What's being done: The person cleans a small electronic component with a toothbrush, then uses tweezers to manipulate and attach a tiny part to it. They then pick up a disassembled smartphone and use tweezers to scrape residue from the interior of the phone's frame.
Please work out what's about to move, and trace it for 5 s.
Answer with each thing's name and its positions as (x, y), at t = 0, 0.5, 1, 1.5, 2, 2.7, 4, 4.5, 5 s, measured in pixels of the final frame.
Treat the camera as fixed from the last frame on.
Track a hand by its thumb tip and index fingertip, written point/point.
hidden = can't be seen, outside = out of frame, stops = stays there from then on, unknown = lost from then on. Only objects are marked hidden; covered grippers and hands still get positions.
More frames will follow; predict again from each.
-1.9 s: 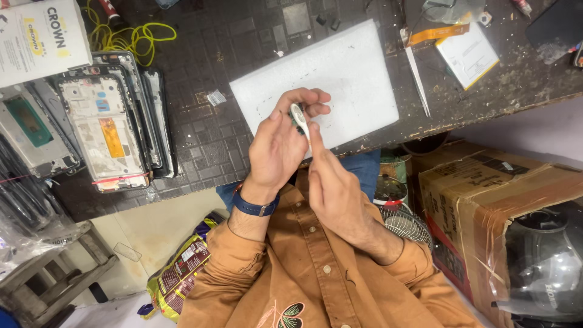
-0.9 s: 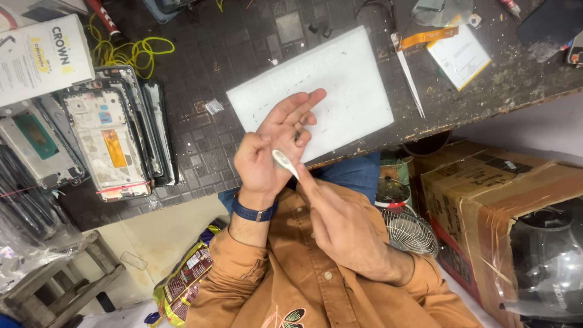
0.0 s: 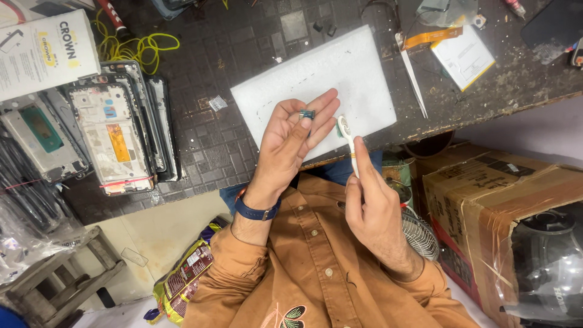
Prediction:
white and orange toothbrush: (352, 150) (354, 148) (340, 138) (345, 131) (342, 132) (412, 110) (498, 60) stops
small blue circuit board: (307, 115) (320, 120) (322, 128) (322, 124) (322, 123) (333, 125) (330, 120) (334, 122) (326, 117)
metal tweezers: (412, 76) (412, 76) (412, 76) (412, 76) (412, 76) (412, 76) (417, 82) (451, 106) (398, 106)
left hand: (307, 119)/(309, 107) (321, 124)/(311, 93) (323, 128)/(318, 93) (325, 126)/(304, 91) (323, 123)/(308, 92) (327, 125)/(314, 102) (335, 123)/(338, 111) (338, 127)/(339, 116) (326, 122)/(323, 116)
right hand: (355, 179)/(361, 138) (360, 178)/(367, 139) (350, 177)/(351, 136) (356, 168)/(357, 126) (355, 171)/(354, 129) (411, 132)/(416, 100) (433, 110)/(428, 95) (415, 113)/(424, 108) (364, 110)/(371, 104)

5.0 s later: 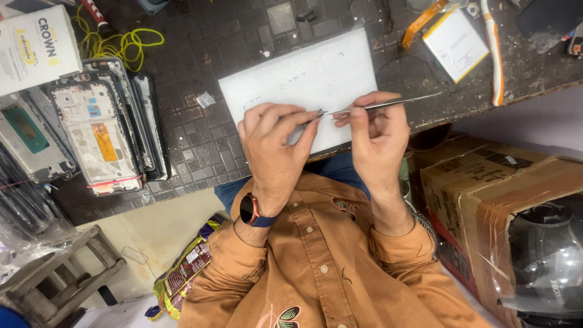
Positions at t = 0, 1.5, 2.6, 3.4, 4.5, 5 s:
small blue circuit board: (315, 116) (317, 115) (320, 111) (319, 112) (298, 110) (298, 113)
metal tweezers: (387, 103) (373, 102) (314, 151) (374, 117) (317, 92) (317, 92)
left hand: (315, 120)/(312, 115) (317, 122)/(312, 114) (319, 124)/(312, 121) (319, 117)/(311, 123) (306, 114)/(294, 100) (305, 115)/(298, 108)
right hand: (354, 107)/(361, 100) (343, 110)/(351, 105) (312, 134)/(310, 135) (352, 125)/(351, 114) (333, 104)/(338, 80) (334, 50)/(335, 31)

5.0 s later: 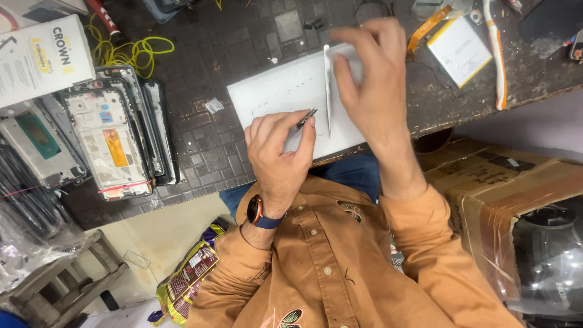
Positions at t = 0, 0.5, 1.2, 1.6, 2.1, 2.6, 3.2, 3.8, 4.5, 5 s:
small blue circuit board: (305, 118) (304, 116) (306, 118) (306, 119) (298, 116) (295, 117) (294, 120) (306, 112) (312, 103) (311, 103)
tiny black rubber part: (318, 24) hidden hidden (346, 62) (345, 66) (344, 69) (344, 69) (342, 85) (324, 91) (321, 95)
left hand: (311, 121)/(305, 114) (308, 119)/(308, 108) (310, 123)/(310, 112) (309, 123)/(309, 111) (302, 120)/(300, 98) (297, 125)/(290, 94) (301, 122)/(300, 104) (310, 115)/(307, 100) (316, 107)/(315, 84) (317, 107)/(315, 91)
right hand: (340, 59)/(341, 41) (309, 33)/(311, 26) (308, 32)/(312, 28) (355, 64)/(340, 58) (351, 94)/(345, 53) (361, 103)/(349, 59) (346, 78)/(345, 63) (345, 87)/(351, 79) (327, 91)/(331, 87) (327, 93)/(327, 89)

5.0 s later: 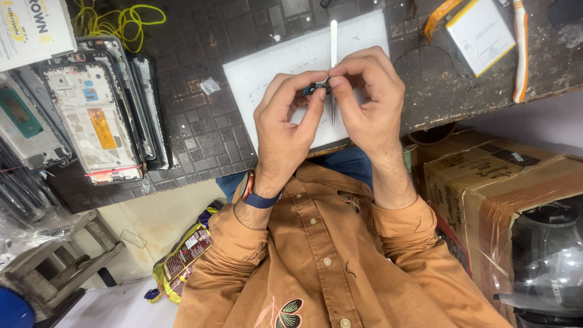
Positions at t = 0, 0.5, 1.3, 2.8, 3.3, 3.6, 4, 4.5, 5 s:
small blue circuit board: (317, 87) (316, 89) (316, 95) (296, 114) (294, 114) (295, 113) stops
tiny black rubber part: (328, 78) (337, 79) (339, 75) (331, 87) (327, 90) (330, 86) (330, 88) (330, 89) (339, 86)
left hand: (323, 92)/(322, 74) (322, 92)/(320, 78) (312, 91)/(322, 77) (328, 94)/(323, 86) (323, 94)/(321, 86) (326, 93)/(321, 83) (331, 97)/(323, 83) (331, 98)/(324, 83) (333, 96)/(330, 85)
right hand: (334, 76)/(335, 72) (343, 71)/(347, 70) (340, 79)/(348, 68) (332, 87)/(339, 80) (329, 90)/(336, 84) (333, 86)/(340, 82) (330, 89)/(338, 87) (331, 91)/(337, 87) (343, 80)/(352, 74)

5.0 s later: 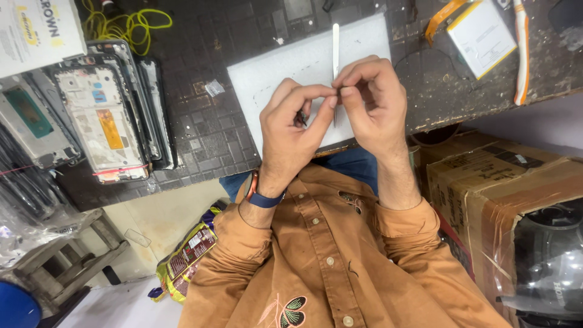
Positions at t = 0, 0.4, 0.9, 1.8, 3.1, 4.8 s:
small blue circuit board: (300, 118) (308, 104) (327, 95) (327, 103) (331, 100) (327, 97)
left hand: (333, 100)/(330, 90) (318, 126)/(319, 73) (328, 105)/(315, 66) (332, 107)/(317, 72) (326, 105)/(315, 75) (328, 105)/(326, 88)
right hand: (343, 85)/(352, 80) (347, 83)/(355, 74) (350, 81)/(361, 69) (345, 94)/(349, 94) (344, 103)/(353, 88) (328, 2)/outside

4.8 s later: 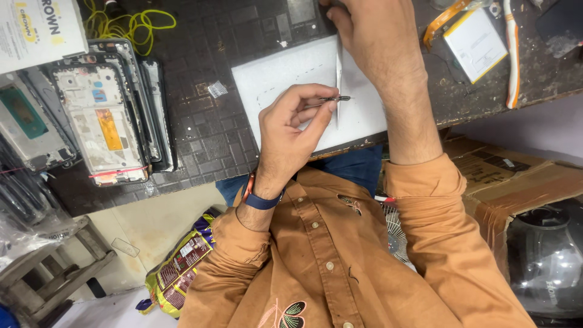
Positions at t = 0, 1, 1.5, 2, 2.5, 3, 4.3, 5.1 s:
small blue circuit board: (332, 98) (336, 97) (339, 102) stops
tiny black rubber part: hidden (351, 87) (343, 91) (342, 91) (342, 94) (339, 94) (340, 101) hidden
left hand: (332, 106)/(330, 89) (327, 100)/(324, 74) (331, 104)/(332, 82) (331, 104)/(333, 82) (332, 105)/(333, 84) (332, 105)/(332, 83) (330, 108)/(331, 91) (329, 108)/(329, 92)
right hand: (332, 8)/(333, 4) (356, 86)/(357, 76) (347, 86)/(349, 83) (347, 86)/(350, 83) (346, 90)/(348, 86) (342, 93)/(345, 87) (344, 102)/(347, 93) (346, 98)/(342, 89)

